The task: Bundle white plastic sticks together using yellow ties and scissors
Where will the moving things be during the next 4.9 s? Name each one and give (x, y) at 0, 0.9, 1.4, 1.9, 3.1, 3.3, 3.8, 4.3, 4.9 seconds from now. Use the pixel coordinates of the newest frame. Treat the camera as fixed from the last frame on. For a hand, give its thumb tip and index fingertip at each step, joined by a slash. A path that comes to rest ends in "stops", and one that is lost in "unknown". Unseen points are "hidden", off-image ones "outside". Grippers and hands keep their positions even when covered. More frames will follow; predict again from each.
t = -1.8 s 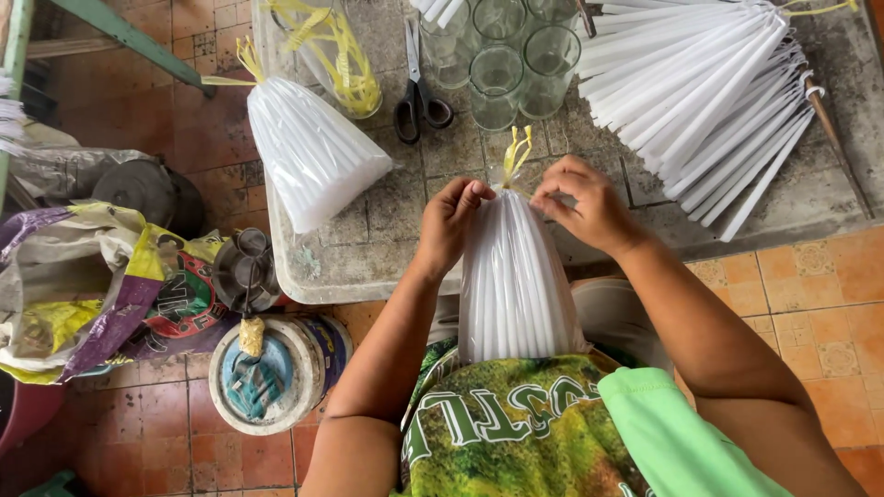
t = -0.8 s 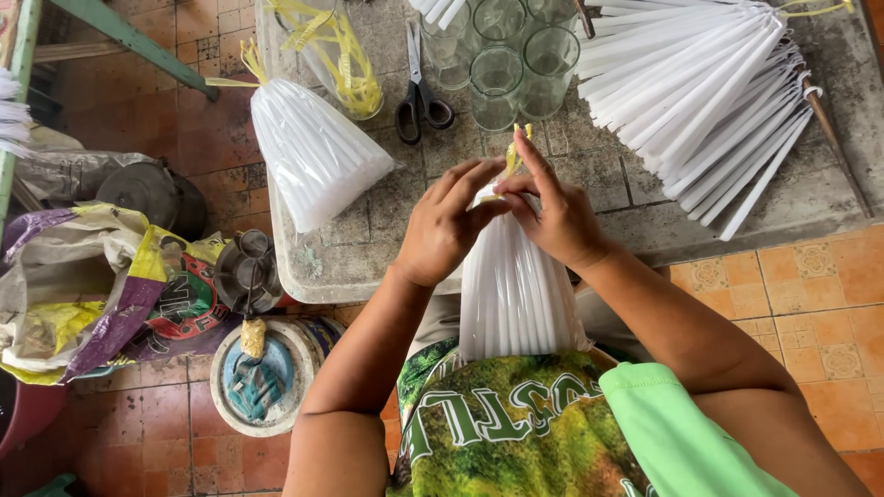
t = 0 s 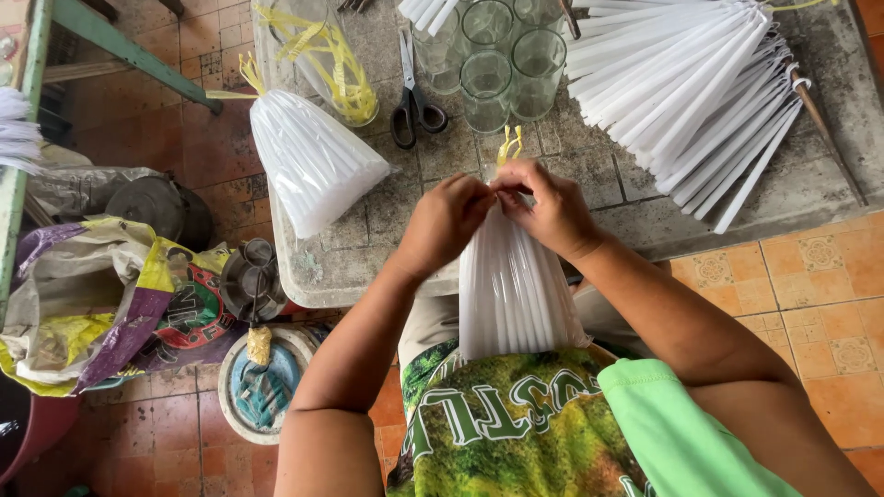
black-handled scissors: (412, 92) (412, 92) (412, 92) (412, 92) (412, 92) (412, 92) (412, 92) (412, 92) (419, 138)
left hand: (489, 201)/(487, 202) (485, 194)/(488, 184) (498, 214)/(505, 213) (475, 211)/(482, 204) (500, 187)/(500, 189) (489, 185)/(487, 182) (497, 199)/(500, 184) (504, 190)/(502, 184) (425, 174)/(413, 148)
right hand: (498, 189)/(497, 168) (540, 199)/(542, 200) (506, 202)/(507, 189) (512, 191)/(511, 190) (508, 205)/(514, 193) (530, 192)/(533, 195) (536, 206)/(543, 208) (511, 199)/(503, 190) (516, 196)/(513, 198)

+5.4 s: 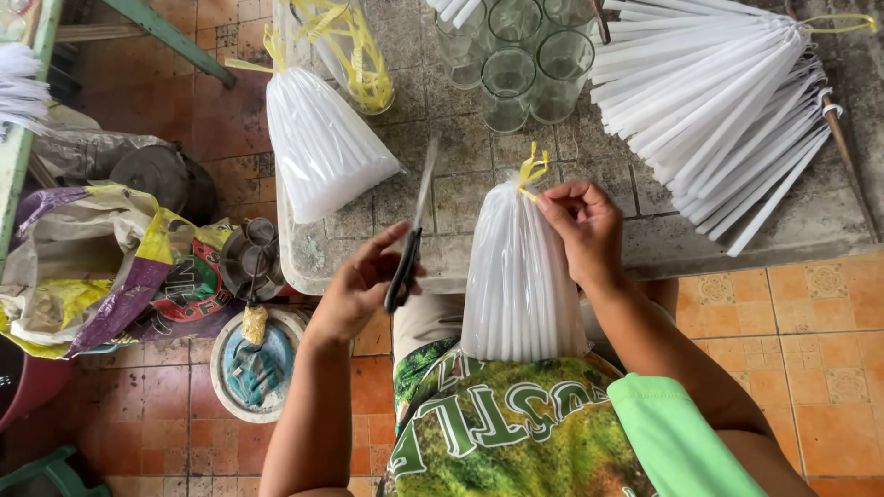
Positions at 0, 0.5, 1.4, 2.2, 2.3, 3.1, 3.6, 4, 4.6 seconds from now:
bagged bundle of white sticks: (521, 276) (522, 276) (522, 279) (522, 273) (523, 274) (507, 279) (518, 277) (517, 278) (532, 235)
black-handled scissors: (416, 232) (471, 273) (491, 238) (429, 190) (424, 195) stops
yellow plastic tie: (524, 192) (530, 193) (530, 194) (516, 191) (516, 191) (516, 191) (516, 191) (516, 191) (559, 210)
left hand: (410, 292)/(412, 231) (461, 322)/(473, 314) (472, 279)/(482, 276) (437, 242)/(446, 212) (431, 234)/(412, 201) (484, 203)/(488, 196) (382, 65)/(352, 61) (439, 214)/(424, 185) (518, 308)/(467, 216)
right hand: (541, 198)/(551, 195) (551, 197)/(568, 196) (543, 208)/(560, 207) (550, 212)/(568, 216) (546, 217)/(566, 218) (521, 240)/(546, 218) (519, 271)/(556, 199) (522, 276)/(546, 215) (543, 287)/(615, 179)

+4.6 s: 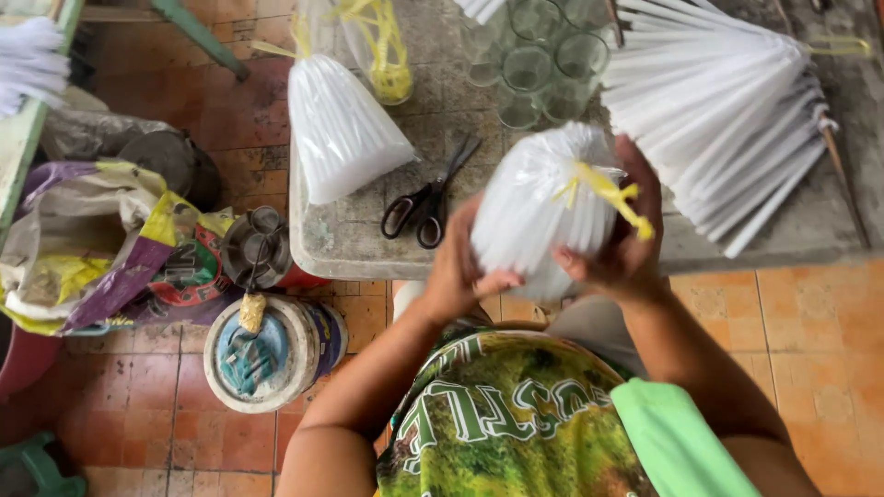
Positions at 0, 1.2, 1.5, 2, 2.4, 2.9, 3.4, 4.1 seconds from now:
bagged bundle of white sticks: (546, 207) (358, 176) outside outside outside outside stops
bagged bundle of white sticks: (343, 128) (343, 128) (343, 128) (343, 128) (343, 128) (343, 128) (341, 83) (336, 82)
yellow plastic tie: (573, 182) (194, 65) hidden hidden hidden hidden hidden hidden
left hand: (528, 279)/(483, 190) (313, 230)/(324, 178) (94, 24)/(107, 10) outside outside (364, 153)/(321, 116) (337, 130)/(309, 73) (342, 29)/outside
right hand: (554, 256)/(628, 152) (499, 244)/(488, 166) (521, 228)/(534, 173) (527, 220)/(546, 160) (526, 212)/(545, 157) (527, 216)/(543, 164) (528, 224)/(547, 174) (531, 231)/(548, 182)

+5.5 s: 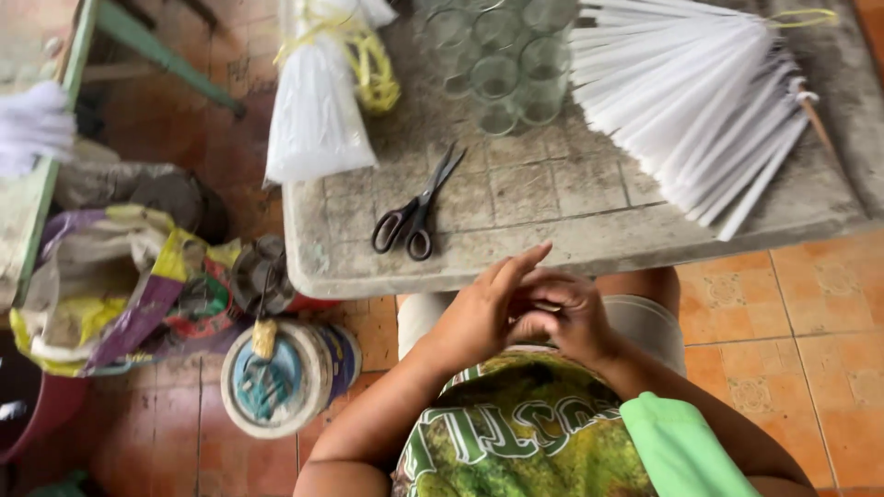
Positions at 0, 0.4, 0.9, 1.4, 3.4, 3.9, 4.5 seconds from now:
yellow plastic tie: hidden hidden (366, 227) (337, 208) hidden (502, 229) (503, 292)
long metal needle: hidden hidden hidden hidden (466, 77) (533, 250) (537, 266)
left hand: (557, 327)/(544, 246) (501, 292)/(504, 279) (361, 231)/(365, 230) (326, 213)/(329, 212) (432, 229)/(427, 223) (497, 224)/(493, 221) (516, 230)/(516, 233)
right hand: (514, 323)/(515, 305) (521, 283)/(524, 277) (375, 190)/(358, 171) (340, 26)/(352, 24) (507, 35)/(504, 21) (528, 236)/(524, 224) (531, 238)/(538, 233)

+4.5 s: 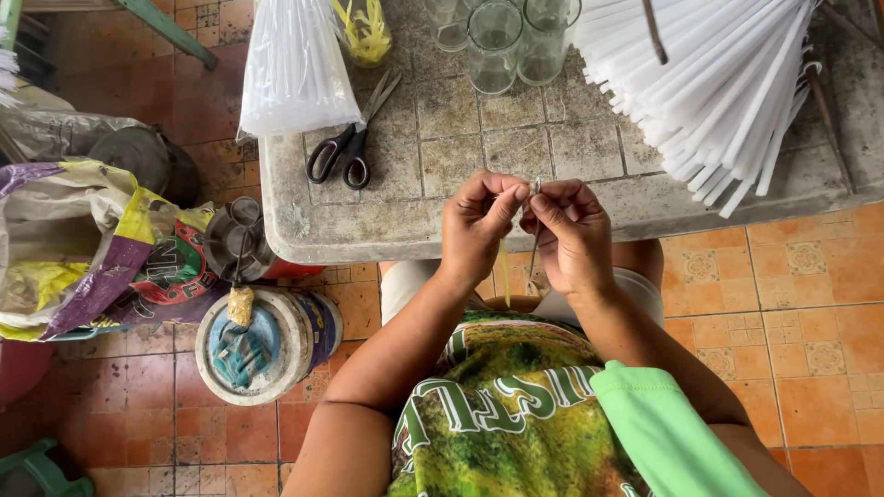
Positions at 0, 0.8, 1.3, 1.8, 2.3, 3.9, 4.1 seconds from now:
yellow plastic tie: (506, 255) (498, 252) (457, 225) (417, 129) (417, 148) stops
long metal needle: (535, 232) (517, 221) (471, 192) (432, 139) (463, 162) stops
dark wooden rod: hidden hidden hidden hidden hidden outside (803, 74)
loose bunch of white sticks: hidden hidden hidden hidden hidden (736, 102) (657, 143)
left hand: (523, 189)/(522, 192) (519, 194)/(518, 196) (467, 154)/(457, 156) (431, 180)/(434, 165) (526, 216)/(532, 207) (527, 95)/outside (547, 48)/(510, 25)
right hand: (536, 199)/(543, 194) (524, 206)/(532, 201) (484, 204)/(473, 202) (441, 146)/(427, 128) (784, 67)/(777, 42) outside (843, 67)/(854, 46)

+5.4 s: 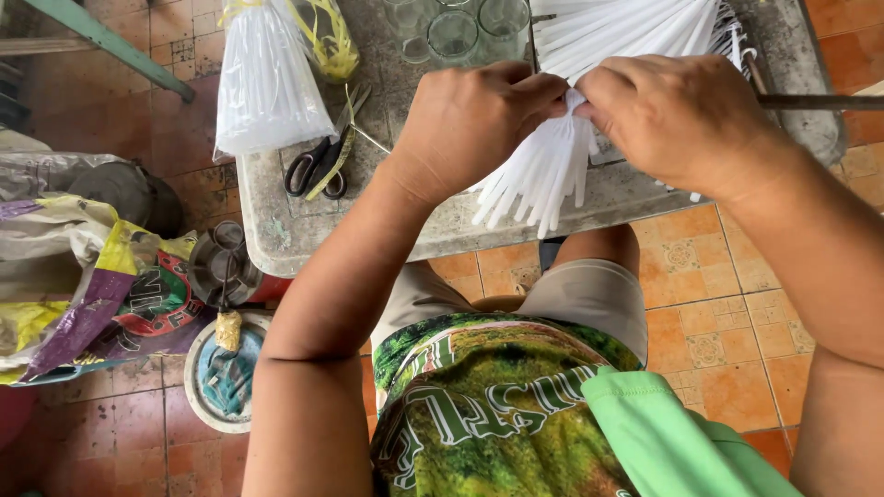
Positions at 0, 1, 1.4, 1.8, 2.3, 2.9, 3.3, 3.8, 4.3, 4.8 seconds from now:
yellow plastic tie: (340, 149) (340, 149) (324, 194) (321, 197) (313, 204) (425, 184) (341, 142) (323, 158) (330, 180) (373, 173)
long metal needle: (372, 141) (372, 141) (400, 122) (429, 103) (448, 106) (532, 110) outside (311, 38) (349, 52) (473, 68)
dark wooden rod: (787, 102) (609, 99) (620, 92) (611, 94) (607, 104) (602, 124) (693, 85) (592, 47) (555, 4) (519, 17)
loose bunch of white sticks: (541, 166) (537, 151) (535, 147) (534, 148) (530, 153) (478, 168) (370, 126) (338, 130) (350, 145) (430, 145)
left hand: (559, 111)/(545, 99) (373, 145)/(381, 143) (354, 132)/(365, 123) (368, 108)/(369, 105) (390, 107)/(395, 102) (438, 130)/(441, 124) (284, 98)/(295, 96) (259, 105)/(260, 104) (293, 117)/(294, 117) (392, 98)/(391, 88)
right hand: (588, 111)/(607, 100) (683, 110)/(703, 107) (690, 105)/(710, 102) (686, 103)/(702, 103) (679, 113)/(699, 111) (624, 143)/(622, 122) (743, 109)/(736, 82) (597, 125)/(605, 95) (576, 68)/(573, 20) (492, 96)/(476, 44)

